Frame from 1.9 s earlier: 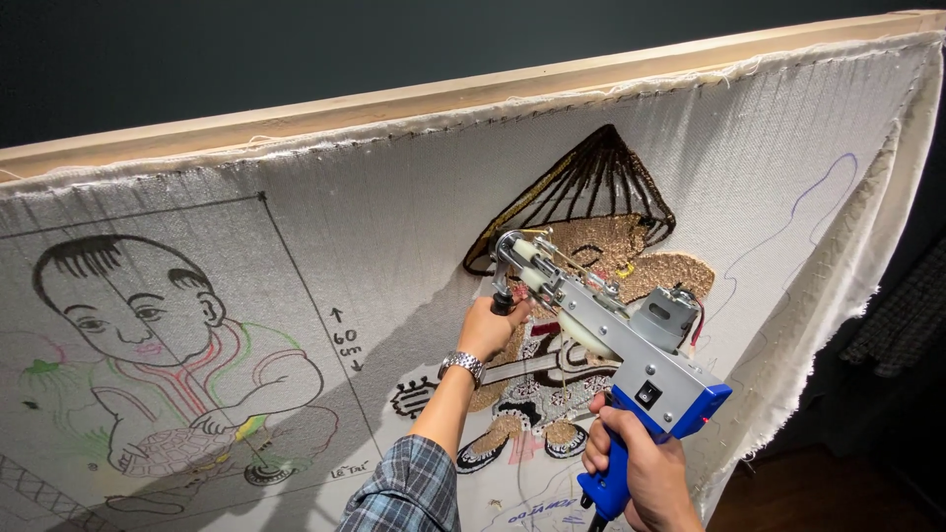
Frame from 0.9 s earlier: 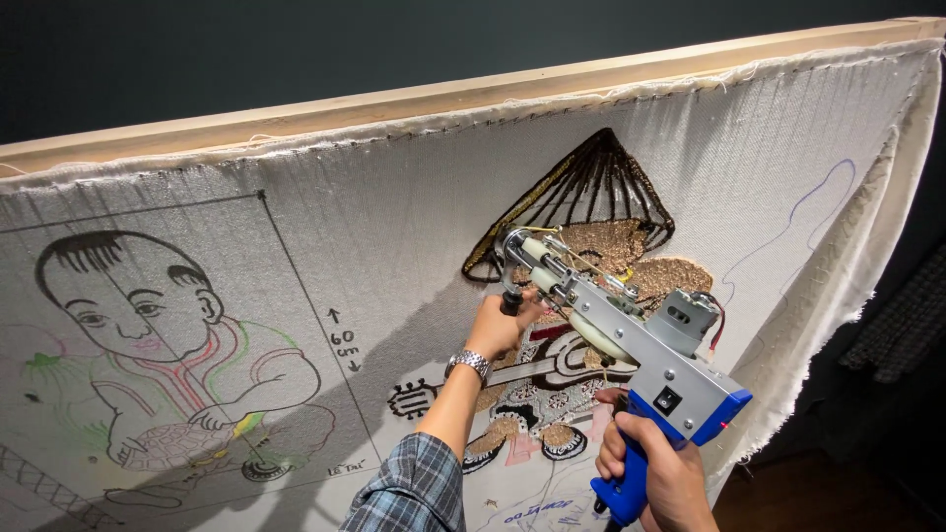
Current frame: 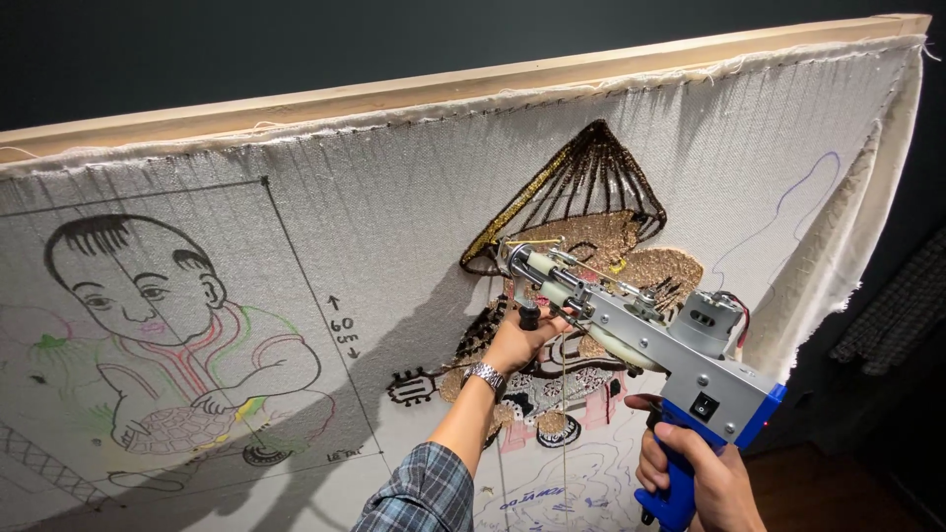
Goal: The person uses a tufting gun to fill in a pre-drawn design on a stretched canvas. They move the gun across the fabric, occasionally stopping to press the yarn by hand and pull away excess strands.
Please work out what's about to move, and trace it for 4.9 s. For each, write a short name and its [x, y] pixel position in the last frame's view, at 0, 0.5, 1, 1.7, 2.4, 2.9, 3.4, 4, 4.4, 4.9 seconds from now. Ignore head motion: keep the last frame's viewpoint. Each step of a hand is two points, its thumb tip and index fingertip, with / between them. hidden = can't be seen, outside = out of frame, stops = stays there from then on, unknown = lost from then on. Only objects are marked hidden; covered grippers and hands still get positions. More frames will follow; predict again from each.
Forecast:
blue and silver tufting gun: [655, 346] [644, 338] [601, 331] [609, 329] [649, 332] [696, 341] [688, 343] [665, 341] stops
left hand: [563, 323]/[568, 318] [557, 319]/[562, 313] [529, 301]/[527, 310] [527, 294]/[515, 306] [557, 306]/[557, 302] [524, 285]/[512, 271] [488, 237]/[483, 237] [506, 274]/[500, 275] [497, 249]/[492, 246] [567, 320]/[559, 306]
right hand: [665, 428]/[632, 402] [652, 418]/[622, 395] [594, 397]/[580, 383] [596, 396]/[584, 389] [655, 411]/[627, 388] [701, 423]/[667, 396] [690, 427]/[661, 401] [673, 426]/[643, 402] stops

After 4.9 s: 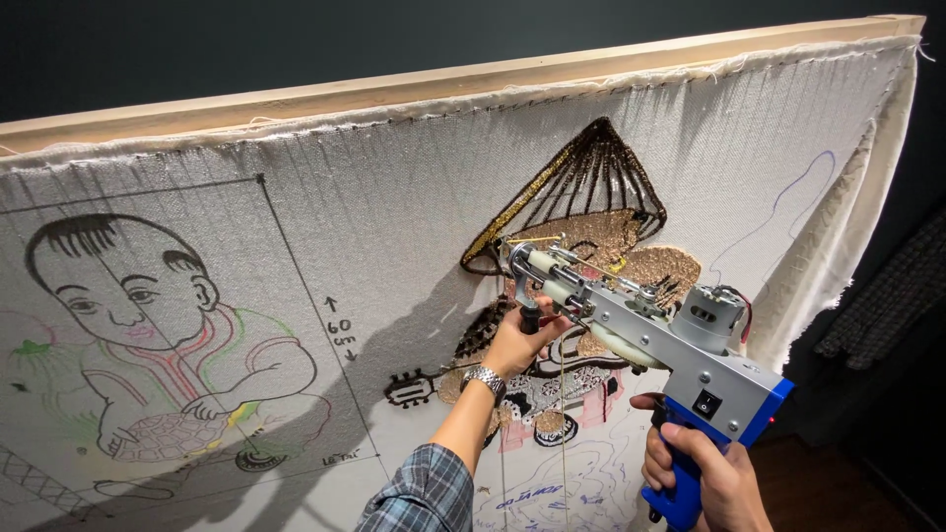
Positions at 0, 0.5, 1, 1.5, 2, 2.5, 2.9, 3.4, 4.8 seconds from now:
blue and silver tufting gun: [659, 344] [637, 332] [599, 329] [601, 327] [612, 331] [689, 347] [668, 344] [650, 335] [615, 330]
left hand: [563, 323]/[555, 308] [551, 310]/[546, 301] [528, 298]/[518, 297] [528, 294]/[519, 295] [536, 297]/[526, 296] [573, 306]/[574, 306] [569, 320]/[570, 319] [557, 311]/[559, 309] [535, 291]/[529, 301]
right hand: [670, 428]/[638, 401] [638, 412]/[618, 387] [591, 398]/[582, 386] [593, 399]/[583, 389] [606, 403]/[591, 384] [694, 433]/[660, 404] [676, 431]/[645, 402] [652, 417]/[628, 391] [605, 401]/[594, 390]

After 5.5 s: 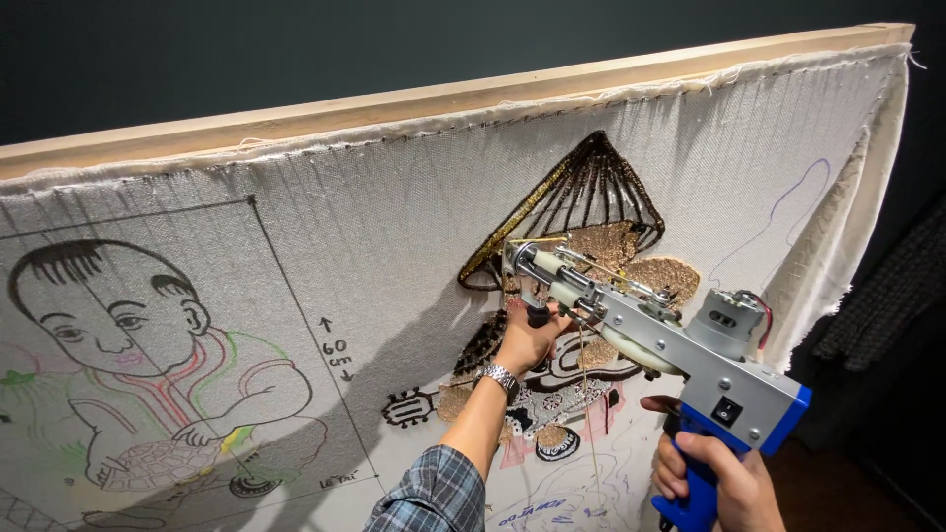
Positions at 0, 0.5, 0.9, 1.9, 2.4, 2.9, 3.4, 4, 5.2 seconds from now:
blue and silver tufting gun: [674, 349] [698, 351] [709, 355] [700, 354] [691, 353] [677, 350] [674, 349] [688, 351] [616, 344]
left hand: [568, 317]/[563, 317] [588, 318]/[576, 302] [582, 312]/[575, 303] [493, 248]/[507, 253] [507, 258]/[512, 261] [573, 334]/[564, 312] [575, 330]/[570, 321] [577, 332]/[572, 324] [535, 311]/[534, 310]
right hand: [684, 436]/[651, 406] [707, 443]/[667, 410] [716, 445]/[677, 411] [710, 445]/[675, 412] [702, 444]/[669, 412] [692, 441]/[659, 412] [688, 436]/[654, 407] [703, 443]/[666, 410] [609, 411]/[600, 405]

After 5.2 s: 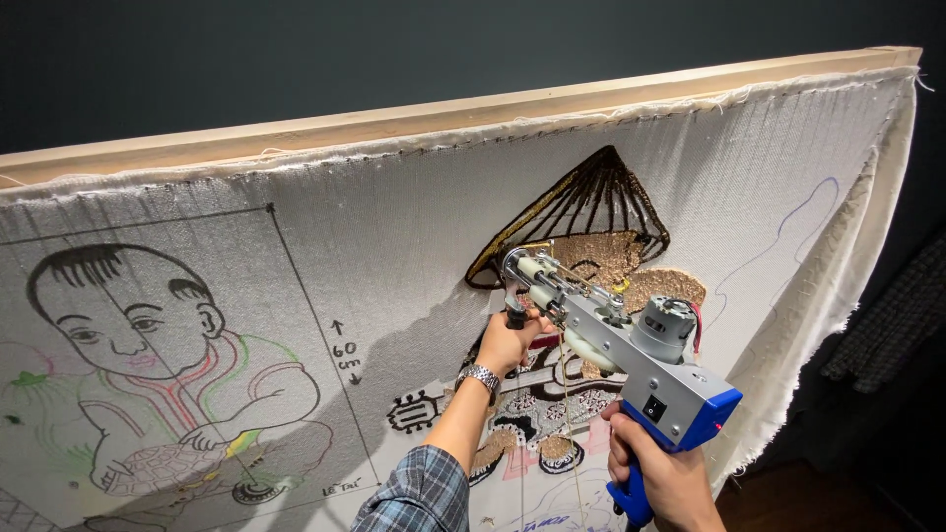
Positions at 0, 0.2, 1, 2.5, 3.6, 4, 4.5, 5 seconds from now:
blue and silver tufting gun: [624, 355] [632, 358] [644, 361] [638, 353] [698, 372] [692, 373] [685, 368] [625, 355]
left hand: [544, 320]/[543, 320] [551, 322]/[547, 320] [567, 330]/[560, 334] [560, 317]/[551, 326] [595, 344]/[595, 348] [592, 347]/[591, 346] [586, 344]/[582, 341] [554, 325]/[551, 329]
right hand: [615, 420]/[607, 415] [624, 425]/[611, 413] [642, 431]/[625, 416] [629, 424]/[621, 420] [707, 460]/[672, 432] [700, 460]/[665, 433] [691, 454]/[658, 427] [624, 431]/[609, 410]

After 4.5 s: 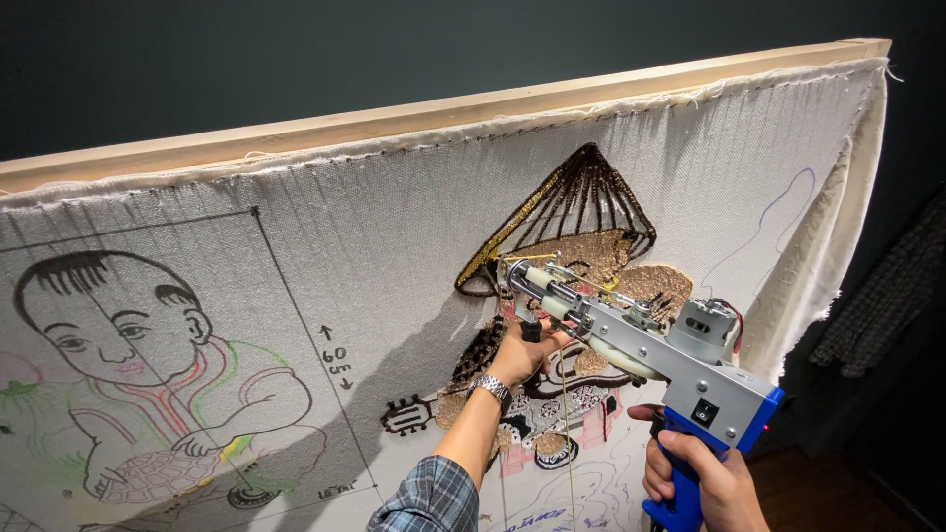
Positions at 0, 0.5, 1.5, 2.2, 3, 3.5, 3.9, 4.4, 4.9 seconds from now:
blue and silver tufting gun: [659, 355] [603, 345] [614, 346] [624, 340] [607, 321] [651, 330] [683, 342] [663, 344] [650, 341]
left hand: [566, 336]/[562, 333] [535, 319]/[532, 323] [539, 312]/[534, 322] [543, 308]/[537, 316] [536, 296]/[531, 300] [565, 309]/[554, 315] [583, 320]/[583, 326] [576, 330]/[576, 327] [568, 329]/[570, 318]
right hand: [666, 435]/[635, 412] [602, 417]/[587, 398] [608, 416]/[598, 410] [618, 412]/[601, 399] [602, 393]/[590, 388] [661, 411]/[630, 389] [693, 428]/[654, 402] [673, 428]/[637, 405] [657, 421]/[627, 398]

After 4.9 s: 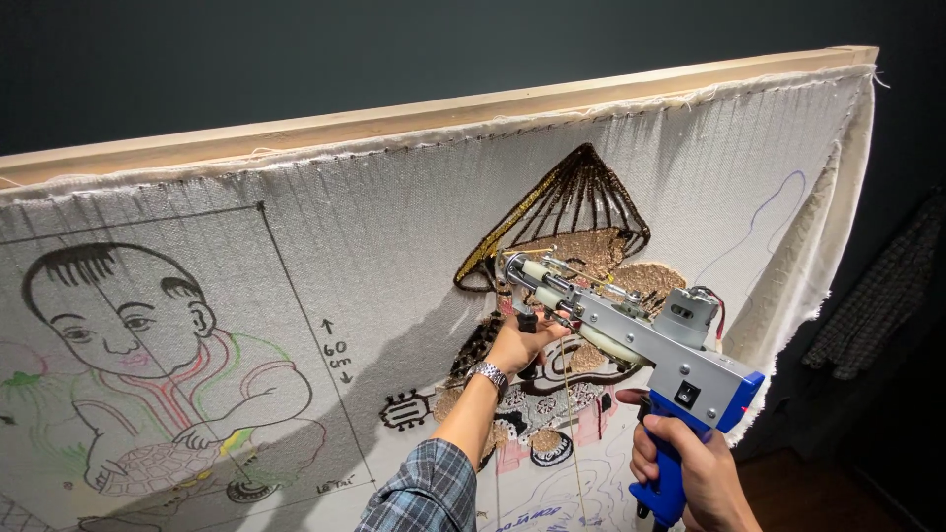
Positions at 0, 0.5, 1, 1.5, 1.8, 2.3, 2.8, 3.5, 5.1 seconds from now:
blue and silver tufting gun: [645, 341] [612, 337] [626, 337] [628, 338] [630, 336] [631, 333] [678, 347] [591, 359] hidden
left hand: [564, 329]/[566, 318] [541, 309]/[530, 313] [548, 309]/[541, 317] [547, 307]/[542, 313] [550, 302]/[539, 311] [549, 303]/[544, 310] [581, 314]/[562, 311] [491, 375]/[497, 378] unknown
right hand: [650, 419]/[621, 397] [609, 405]/[596, 397] [623, 408]/[610, 399] [623, 410]/[609, 401] [625, 405]/[611, 398] [629, 404]/[616, 397] [684, 431]/[650, 399] [669, 387]/[632, 387] [496, 264]/[502, 268]

